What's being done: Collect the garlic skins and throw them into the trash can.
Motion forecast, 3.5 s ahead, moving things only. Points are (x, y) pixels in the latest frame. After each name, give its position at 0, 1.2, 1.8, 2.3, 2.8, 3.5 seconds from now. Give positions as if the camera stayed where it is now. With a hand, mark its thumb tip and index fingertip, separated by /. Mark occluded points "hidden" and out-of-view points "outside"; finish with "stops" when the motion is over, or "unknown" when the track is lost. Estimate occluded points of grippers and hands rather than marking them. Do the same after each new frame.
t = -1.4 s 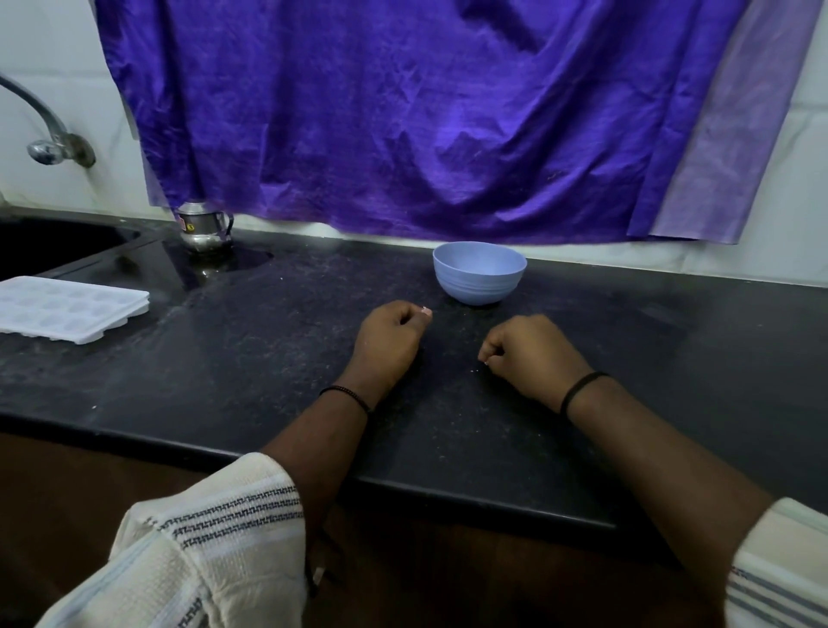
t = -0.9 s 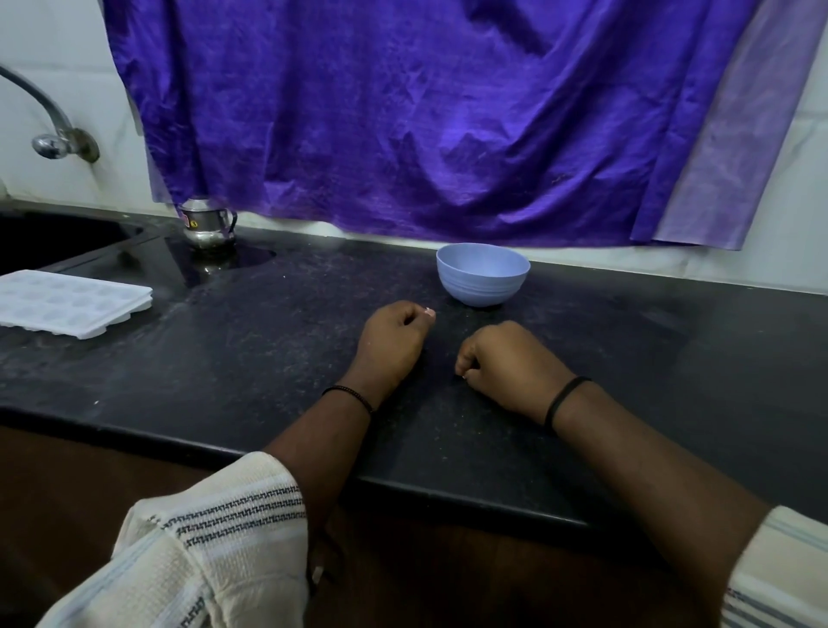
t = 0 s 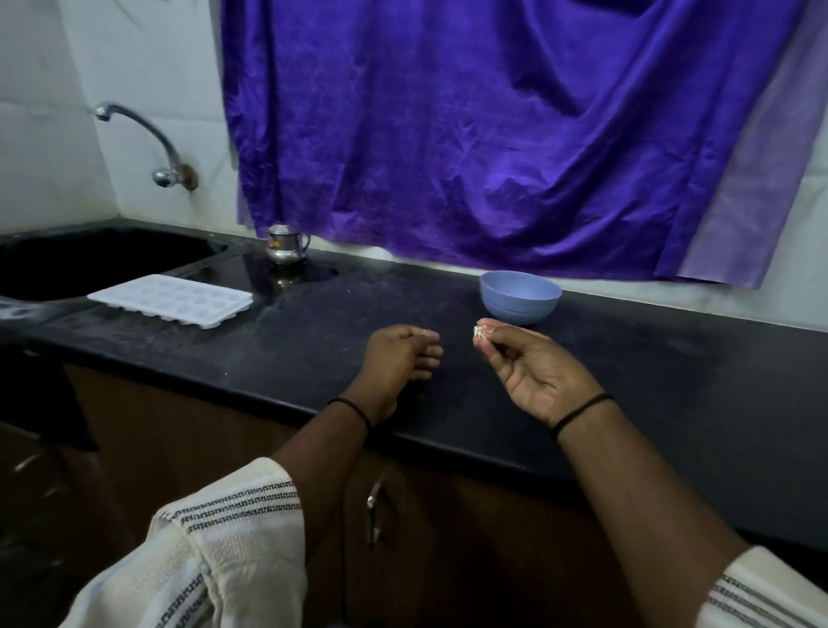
white garlic skins: (479, 333) outside outside stops
left hand: (426, 337)/(436, 341) outside outside outside outside outside
right hand: (479, 332)/(479, 324) outside outside outside outside outside

